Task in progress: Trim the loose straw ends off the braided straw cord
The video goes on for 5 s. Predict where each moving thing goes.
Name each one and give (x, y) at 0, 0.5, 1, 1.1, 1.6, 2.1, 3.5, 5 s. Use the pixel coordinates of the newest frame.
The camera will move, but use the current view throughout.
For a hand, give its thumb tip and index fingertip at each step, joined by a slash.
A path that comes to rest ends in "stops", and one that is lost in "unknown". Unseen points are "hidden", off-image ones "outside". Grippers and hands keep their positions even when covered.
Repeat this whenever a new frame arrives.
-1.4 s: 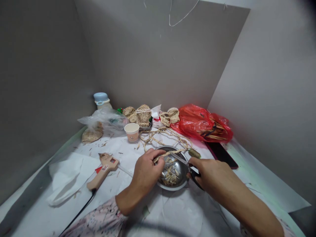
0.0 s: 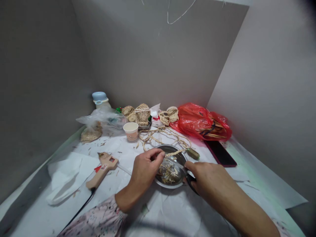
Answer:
black-handled scissors: (184, 170) (184, 170) (184, 170) (184, 170) (185, 157) (193, 144) (188, 143) (185, 163)
braided straw cord: (171, 154) (172, 155) (172, 157) (172, 156) (169, 152) (174, 154) (170, 146) (166, 147)
left hand: (163, 154)/(165, 156) (165, 156)/(168, 157) (165, 156)/(167, 157) (164, 155)/(166, 156) (164, 157)/(164, 155) (168, 163)/(169, 163) (167, 153)/(170, 152) (164, 150)/(167, 150)
right hand: (197, 179)/(189, 176) (196, 179)/(190, 177) (195, 178)/(190, 178) (197, 178)/(191, 178) (179, 162)/(179, 156) (183, 144)/(185, 140) (178, 143)/(180, 138) (195, 168)/(189, 165)

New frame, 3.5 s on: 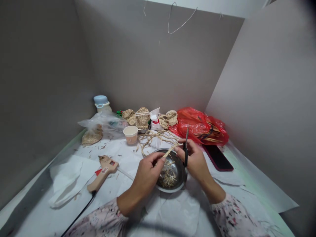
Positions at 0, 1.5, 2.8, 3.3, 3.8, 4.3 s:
black-handled scissors: (186, 149) (183, 167) (193, 165) (190, 166) stops
left hand: (166, 158)/(169, 157) (163, 155)/(166, 155) (163, 158)/(166, 156) (163, 158)/(166, 156) (161, 157)/(164, 156) (160, 156)/(163, 155)
right hand: (177, 148)/(179, 143) (193, 173)/(187, 170) (199, 171)/(194, 165) (194, 173)/(192, 167) (192, 173)/(191, 168) (192, 173)/(192, 170)

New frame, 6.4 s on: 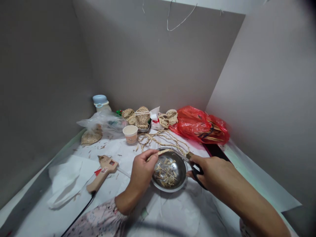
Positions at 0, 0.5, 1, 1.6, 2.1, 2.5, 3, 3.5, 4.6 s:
black-handled scissors: (192, 164) (191, 163) (186, 152) (191, 148) (191, 145) (190, 145) (186, 147) (189, 165) (186, 167)
braided straw cord: (164, 151) (165, 150) (168, 148) (173, 153) (173, 156) (173, 154) (170, 154) (166, 151) (167, 152)
left hand: (158, 154)/(161, 154) (159, 152)/(162, 153) (163, 153)/(168, 163) (168, 157)/(173, 170) (170, 159)/(174, 170) (172, 162)/(174, 169) (170, 162)/(170, 164) (165, 159)/(167, 159) (163, 161)/(166, 157)
right hand: (194, 173)/(193, 169) (189, 168)/(190, 166) (177, 157)/(177, 143) (180, 148)/(181, 139) (179, 147)/(181, 140) (179, 145)/(181, 140) (176, 147)/(179, 141) (189, 168)/(185, 159) (192, 173)/(186, 169)

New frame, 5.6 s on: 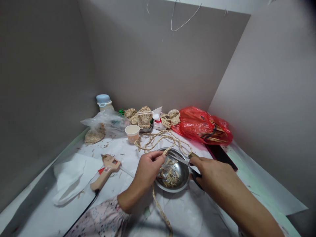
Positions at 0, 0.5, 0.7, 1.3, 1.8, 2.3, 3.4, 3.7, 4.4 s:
right hand: (201, 175)/(194, 170) (198, 174)/(190, 170) (196, 173)/(189, 170) (193, 172)/(188, 172) (198, 172)/(193, 170) (199, 175)/(191, 173) (198, 174)/(191, 173) (199, 172)/(194, 166) (201, 176)/(196, 173)

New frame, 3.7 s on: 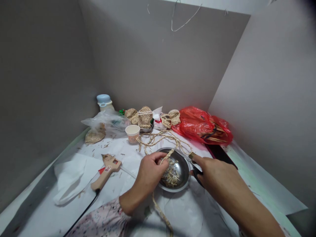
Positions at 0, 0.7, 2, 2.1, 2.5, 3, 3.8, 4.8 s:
black-handled scissors: (192, 165) (192, 166) (195, 144) (189, 150) (186, 159) (182, 159) (179, 159) (179, 160)
braided straw cord: (170, 153) (172, 154) (173, 153) (169, 151) (161, 150) (162, 149) (163, 151) (164, 152)
left hand: (167, 160)/(170, 159) (166, 161)/(172, 156) (170, 158)/(170, 162) (168, 156)/(167, 161) (163, 151)/(163, 154) (163, 151)/(164, 152) (166, 154)/(165, 156) (167, 155)/(166, 157)
right hand: (200, 172)/(194, 166) (202, 175)/(197, 172) (184, 146)/(186, 139) (182, 150)/(183, 142) (189, 163)/(182, 156) (188, 167)/(180, 160) (190, 166)/(181, 161) (181, 165)/(181, 163)

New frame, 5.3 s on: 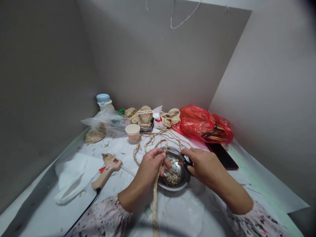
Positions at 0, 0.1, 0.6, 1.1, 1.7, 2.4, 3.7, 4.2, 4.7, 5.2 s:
black-handled scissors: (183, 158) (181, 159) (180, 157) (180, 157) (181, 157) (179, 157) (180, 158) (189, 146) (186, 147) (187, 149)
braided straw cord: (164, 151) (165, 151) (165, 150) (165, 151) (165, 151) (165, 150) (166, 150) (173, 152) (174, 153) (171, 153)
left hand: (168, 154)/(167, 156) (168, 153)/(166, 156) (169, 154)/(167, 157) (168, 154)/(167, 157) (167, 153)/(167, 157) (166, 153)/(167, 155) (168, 154)/(170, 156) (175, 159)/(175, 162) (177, 162)/(178, 167) (173, 157)/(173, 160)
right hand: (185, 163)/(182, 158) (186, 164)/(182, 158) (189, 165)/(182, 158) (190, 165)/(182, 159) (191, 165)/(183, 160) (180, 164)/(180, 158) (178, 164)/(180, 165) (179, 151)/(180, 147) (177, 154)/(179, 147) (176, 153)/(179, 147)

